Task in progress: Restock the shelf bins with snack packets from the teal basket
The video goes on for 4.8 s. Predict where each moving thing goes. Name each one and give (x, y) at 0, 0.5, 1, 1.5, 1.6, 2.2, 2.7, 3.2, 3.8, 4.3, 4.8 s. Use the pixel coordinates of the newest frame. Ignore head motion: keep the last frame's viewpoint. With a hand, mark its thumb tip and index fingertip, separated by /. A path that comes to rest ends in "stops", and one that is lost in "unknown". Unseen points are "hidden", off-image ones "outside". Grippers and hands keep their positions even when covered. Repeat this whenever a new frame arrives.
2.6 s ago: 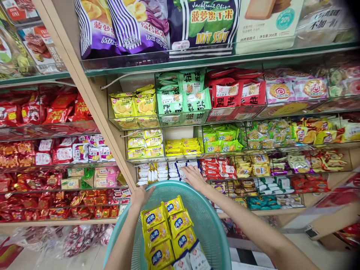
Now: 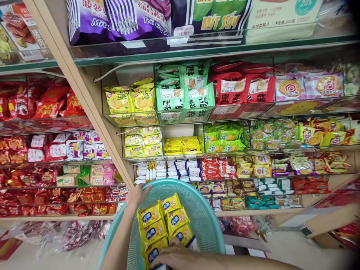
teal plastic basket: (163, 239) (163, 239) (162, 240) (161, 244) (161, 244) (159, 242) (160, 245) (161, 250) (166, 251) (166, 262) (166, 257)
white snack packet with blue ends: hidden hidden hidden hidden hidden hidden hidden (196, 172) (195, 183) (188, 227) (191, 241)
right hand: outside outside/(155, 264) (174, 207)/(171, 197) (199, 174)/(197, 169) (199, 174)/(196, 168) (198, 173)/(196, 168) (198, 173)/(196, 169) (197, 174)/(196, 171) (196, 186)/(197, 181) (190, 230)/(187, 216) (188, 245)/(182, 230)

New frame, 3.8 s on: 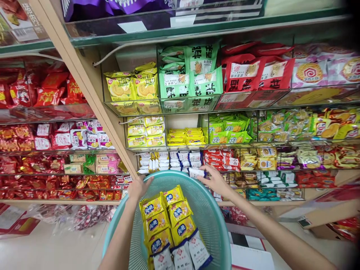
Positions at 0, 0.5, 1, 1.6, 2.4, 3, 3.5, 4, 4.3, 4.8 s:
teal plastic basket: (167, 234) (168, 244) (168, 240) (185, 248) outside outside outside (270, 258) (260, 245) (247, 233)
white snack packet with blue ends: (196, 173) (189, 214) (191, 226) (209, 242) outside outside outside (299, 257) (289, 242) (272, 232)
left hand: (153, 176)/(146, 179) (154, 178)/(147, 179) (155, 179)/(147, 179) (169, 184)/(159, 183) (196, 204)/(187, 199) (217, 204)/(204, 198) (244, 192)/(228, 191) (230, 186)/(215, 186) (223, 178)/(210, 177) (223, 172)/(212, 170)
right hand: (198, 176)/(198, 172) (191, 217)/(188, 204) (188, 229)/(183, 216) (206, 243)/(199, 231) outside outside (352, 259)/(330, 246) (307, 212)/(292, 207) (254, 177)/(249, 173) (248, 175)/(247, 176)

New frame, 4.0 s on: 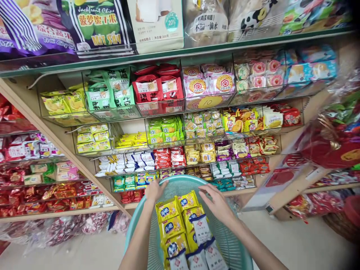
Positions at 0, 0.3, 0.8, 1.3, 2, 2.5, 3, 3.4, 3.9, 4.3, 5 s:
teal plastic basket: (188, 235) (180, 225) (177, 219) (177, 216) (176, 224) (164, 227) (153, 226) (147, 226) (146, 226) (147, 224) (153, 225)
white snack packet with blue ends: (202, 229) (192, 217) (187, 211) (188, 212) (189, 218) (177, 223) (159, 216) stops
white snack packet with blue ends: hidden hidden hidden hidden hidden hidden hidden hidden hidden (144, 159) (141, 211)
left hand: (168, 181)/(160, 183) (164, 175)/(158, 176) (168, 170)/(163, 170) (167, 172)/(162, 172) (164, 173)/(157, 180) (162, 173)/(157, 178) (147, 176)/(144, 180) (140, 178)/(137, 182) (139, 176)/(137, 181) (140, 174)/(138, 178) (149, 170)/(146, 173)
right hand: (202, 193)/(198, 191) (185, 171)/(185, 169) (185, 170)/(188, 172) (184, 171)/(187, 173) (177, 176)/(180, 174) (168, 178)/(170, 176) (148, 163)/(143, 160) (149, 161)/(143, 155) (150, 161)/(145, 157) (149, 164)/(146, 163) (154, 216)/(151, 208)

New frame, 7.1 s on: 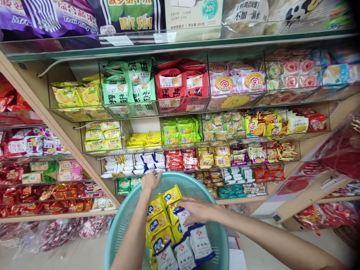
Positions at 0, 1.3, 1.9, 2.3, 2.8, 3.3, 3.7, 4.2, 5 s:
teal plastic basket: (167, 234) (168, 236) (167, 235) (161, 233) (154, 233) (153, 235) (154, 240) (160, 239) (161, 236)
white snack packet with blue ends: (184, 219) (186, 258) (176, 256) (176, 256) (176, 256) (176, 256) (176, 256) (176, 256) hidden
white snack packet with blue ends: hidden hidden hidden hidden (150, 160) (149, 159) (145, 185) (158, 264) (157, 263)
left hand: (161, 171)/(157, 174) (163, 171)/(157, 174) (161, 172)/(156, 176) (151, 178)/(147, 183) (142, 181)/(139, 188) (143, 179)/(139, 186) (146, 178)/(142, 183) (152, 174)/(146, 178) (153, 175)/(148, 179)
right hand: (187, 228)/(176, 210) (186, 267)/(178, 250) (167, 199)/(168, 196) (156, 159)/(155, 156) (154, 158)/(152, 157) (150, 160)/(148, 160) (152, 178)/(152, 181) (155, 253)/(151, 252) outside

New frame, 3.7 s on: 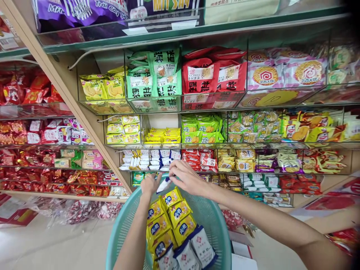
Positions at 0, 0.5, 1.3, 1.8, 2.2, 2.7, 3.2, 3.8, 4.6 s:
teal plastic basket: (169, 237) (174, 237) (175, 234) (174, 233) (174, 232) (170, 230) stops
white snack packet with blue ends: (164, 183) (177, 266) (174, 263) hidden hidden hidden hidden hidden hidden
left hand: (161, 174)/(157, 178) (167, 171)/(161, 174) (169, 172)/(163, 175) (168, 172)/(162, 175) (166, 173)/(161, 177) (161, 174)/(156, 179) (160, 174)/(156, 179) (161, 173)/(157, 178) (162, 172)/(157, 176)
right hand: (172, 177)/(171, 180) (173, 253)/(169, 252) outside outside (176, 168)/(174, 170) (176, 158)/(171, 151) (176, 158)/(171, 150) (178, 158)/(172, 150) (178, 159)/(173, 158)

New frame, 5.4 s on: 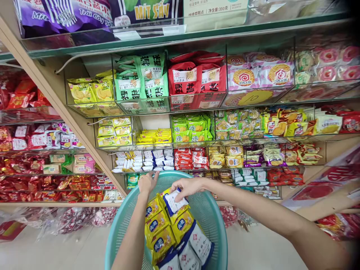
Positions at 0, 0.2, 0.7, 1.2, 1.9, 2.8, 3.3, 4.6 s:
teal plastic basket: (166, 234) (168, 235) (168, 236) (168, 233) (168, 235) (162, 222) (160, 220) (162, 236)
white snack packet with blue ends: (175, 200) (182, 208) (188, 215) (189, 218) (188, 220) (179, 221) stops
left hand: (159, 172)/(153, 175) (159, 172)/(154, 175) (160, 171)/(154, 174) (160, 171)/(155, 174) (160, 171)/(155, 175) (148, 178)/(145, 183) (148, 177)/(145, 183) (153, 175)/(148, 179)
right hand: (175, 206)/(171, 197) (184, 213)/(177, 202) (190, 218)/(182, 207) (188, 223)/(180, 213) (190, 222)/(182, 213) (163, 157)/(155, 152) (162, 157)/(157, 151) (170, 187)/(171, 183)

